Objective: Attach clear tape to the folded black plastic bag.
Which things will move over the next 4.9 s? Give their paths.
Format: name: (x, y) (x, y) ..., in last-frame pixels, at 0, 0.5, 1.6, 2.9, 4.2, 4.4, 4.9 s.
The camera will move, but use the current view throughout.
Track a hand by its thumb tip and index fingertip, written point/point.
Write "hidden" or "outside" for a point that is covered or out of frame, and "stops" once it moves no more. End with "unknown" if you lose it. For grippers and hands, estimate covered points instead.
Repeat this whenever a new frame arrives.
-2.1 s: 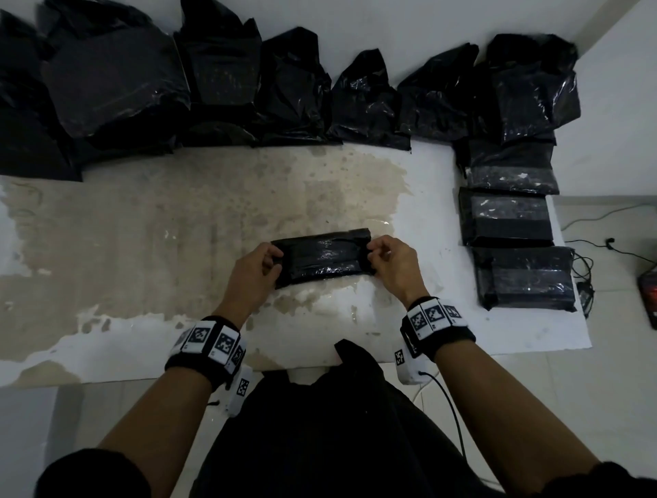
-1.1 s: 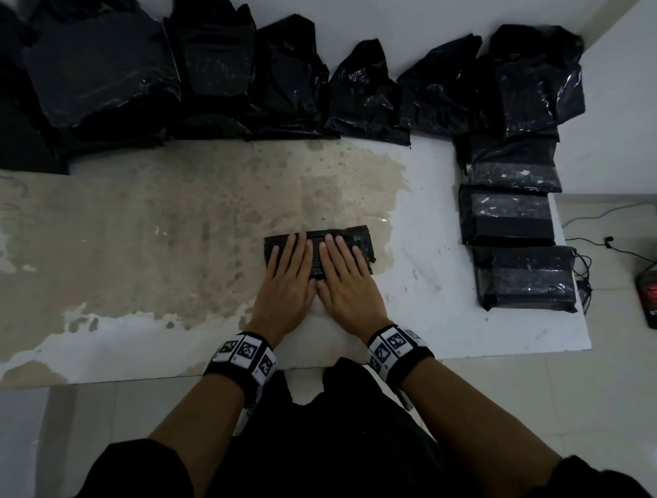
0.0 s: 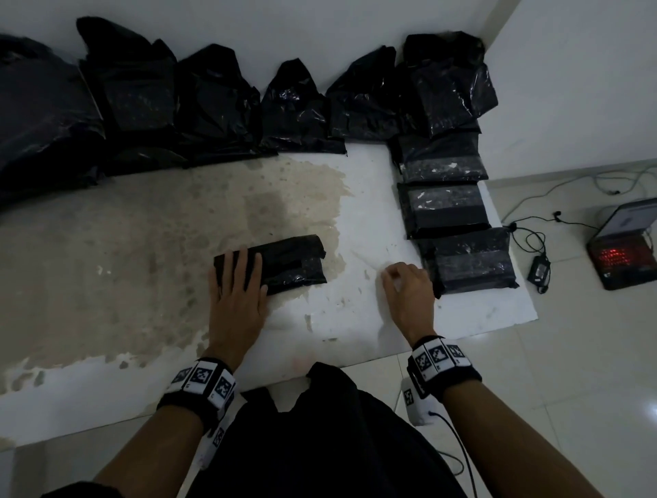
clear tape strip: (382, 263) (384, 260) (392, 258) (381, 232) (366, 160) (359, 155) (329, 195)
left hand: (263, 286)/(254, 258) (259, 295)/(278, 265) (275, 301)/(282, 271) (274, 301)/(282, 272) (292, 279)/(290, 265) (288, 259)/(288, 252) (282, 256)/(286, 254)
right hand: (387, 274)/(390, 277) (395, 266)/(383, 279) (395, 285)/(395, 264) (389, 253)/(379, 226) (365, 154)/(378, 167) (365, 156)/(373, 177) (335, 170)/(334, 186)

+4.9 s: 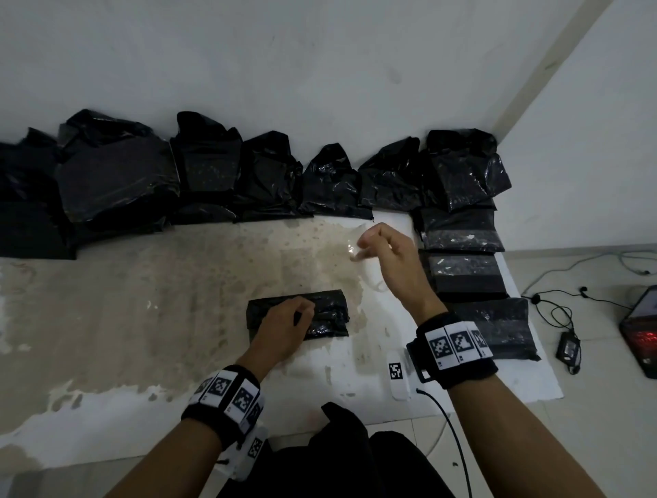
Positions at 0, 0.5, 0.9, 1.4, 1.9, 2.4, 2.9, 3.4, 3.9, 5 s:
clear tape strip: (358, 257) (309, 297) (302, 310) (302, 308) (305, 307) (309, 312) (311, 311) (309, 305) (298, 307) (285, 319)
left hand: (310, 307)/(313, 305) (306, 293)/(303, 307) (282, 304)/(289, 313) (264, 307)/(267, 317) (266, 303)/(270, 311) (270, 300)/(274, 311) (275, 304)/(279, 311) (277, 305)/(274, 316) (261, 318)/(255, 334) (250, 336)/(239, 348)
right hand: (365, 236)/(363, 250) (310, 292)/(312, 284) (316, 313)/(313, 304) (334, 298)/(326, 300) (341, 312)/(345, 297) (347, 319)/(351, 320) (356, 309)/(354, 315) (381, 286)/(368, 304) (352, 293)/(345, 300) (327, 301)/(326, 311)

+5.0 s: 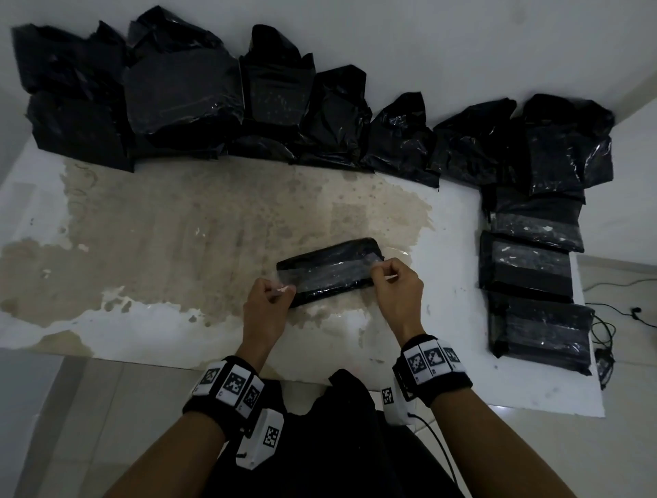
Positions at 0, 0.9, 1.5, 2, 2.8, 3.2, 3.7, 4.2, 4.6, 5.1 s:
clear tape strip: (330, 274) (325, 266) (331, 272) (338, 274) (344, 270) (344, 273) (340, 266) (343, 263) (335, 251) (335, 263)
left hand: (292, 284)/(280, 293) (282, 278)/(277, 287) (291, 275)/(290, 284) (290, 270)/(288, 280) (308, 257)/(303, 266) (307, 256)/(305, 265) (301, 245)/(297, 255) (300, 255)/(299, 250) (297, 258)/(294, 252) (291, 262)/(291, 266)
right hand: (376, 266)/(374, 276) (371, 253)/(370, 260) (376, 268)/(377, 271) (385, 277)/(387, 276) (380, 279)/(382, 279) (378, 284)/(381, 286) (380, 280)/(379, 281) (385, 276)/(388, 274) (365, 260)/(372, 249) (376, 275)/(383, 269)

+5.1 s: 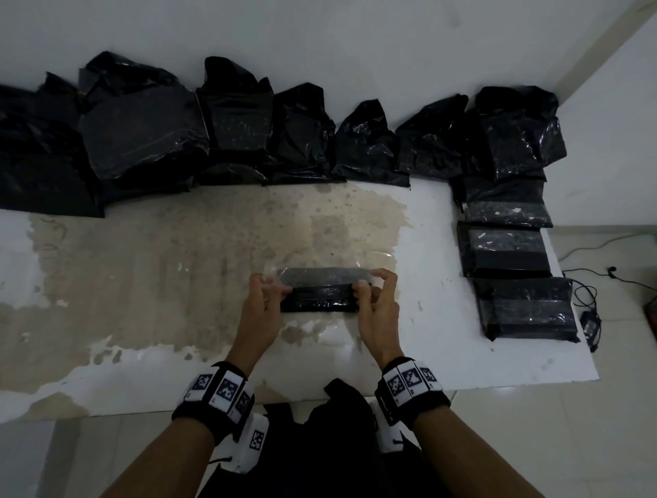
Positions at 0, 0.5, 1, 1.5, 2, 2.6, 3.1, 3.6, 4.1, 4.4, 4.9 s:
clear tape strip: (322, 276) (323, 285) (324, 292) (324, 294) (323, 295) (325, 296) (324, 298) (324, 296) (323, 297) stops
left hand: (278, 283)/(280, 287) (278, 289)/(276, 299) (275, 292)/(279, 296) (278, 294)/(280, 297) (277, 295)/(275, 298) (280, 294)/(276, 300) (277, 294)/(273, 301) (317, 326)/(315, 293) (319, 329)/(314, 292) (313, 328)/(306, 295) (305, 324)/(296, 292)
right hand: (364, 282)/(369, 275) (375, 285)/(369, 292) (375, 295)/(369, 299) (376, 296)/(371, 300) (375, 296)/(368, 303) (369, 299)/(370, 310) (390, 303)/(386, 322) (318, 331)/(329, 302) (353, 326)/(375, 302) (360, 311)/(371, 294) (355, 297)/(360, 286)

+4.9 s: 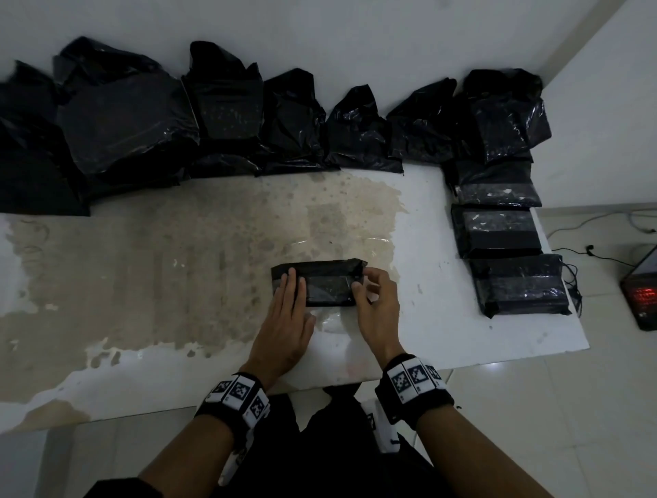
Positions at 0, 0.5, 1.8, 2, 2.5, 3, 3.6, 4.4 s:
folded black plastic bag: (318, 283) (316, 273) (319, 273) (319, 274) (320, 275) (320, 275) (334, 258) (347, 261)
clear tape strip: (320, 286) (318, 276) (320, 276) (321, 277) (321, 278) (321, 277) (334, 263) (347, 265)
left hand: (309, 314)/(298, 282) (315, 303)/(302, 272) (312, 310)/(304, 273) (312, 309)/(305, 272) (313, 310)/(305, 273) (315, 309)/(307, 272) (314, 278)/(290, 255) (295, 264)/(307, 268)
right hand: (357, 283)/(362, 272) (360, 280)/(363, 274) (367, 282)/(368, 276) (372, 282)/(361, 275) (367, 277)/(355, 276) (363, 262)/(350, 280) (352, 265)/(347, 261) (370, 268)/(364, 263)

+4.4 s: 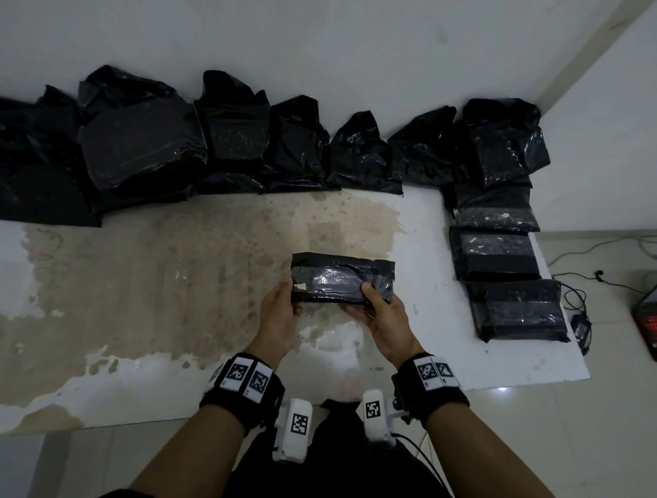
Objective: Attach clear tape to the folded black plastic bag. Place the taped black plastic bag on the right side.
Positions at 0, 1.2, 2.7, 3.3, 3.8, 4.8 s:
folded black plastic bag: (343, 279) (355, 276) (422, 265) (508, 240) stops
clear tape strip: (342, 283) (355, 279) (422, 268) (504, 245) stops
loose black plastic bag: (362, 157) (362, 157) (362, 157) (362, 157) (365, 157) (348, 165)
left hand: (291, 281)/(302, 284) (322, 260)/(318, 267) (373, 258)/(361, 256) (367, 264)/(369, 263) (372, 161)/(360, 149) (343, 144)/(319, 133)
right hand: (365, 287)/(359, 282) (374, 282)/(367, 280) (442, 266)/(442, 267) (499, 240)/(530, 229) (477, 244)/(504, 232) (477, 244)/(504, 234)

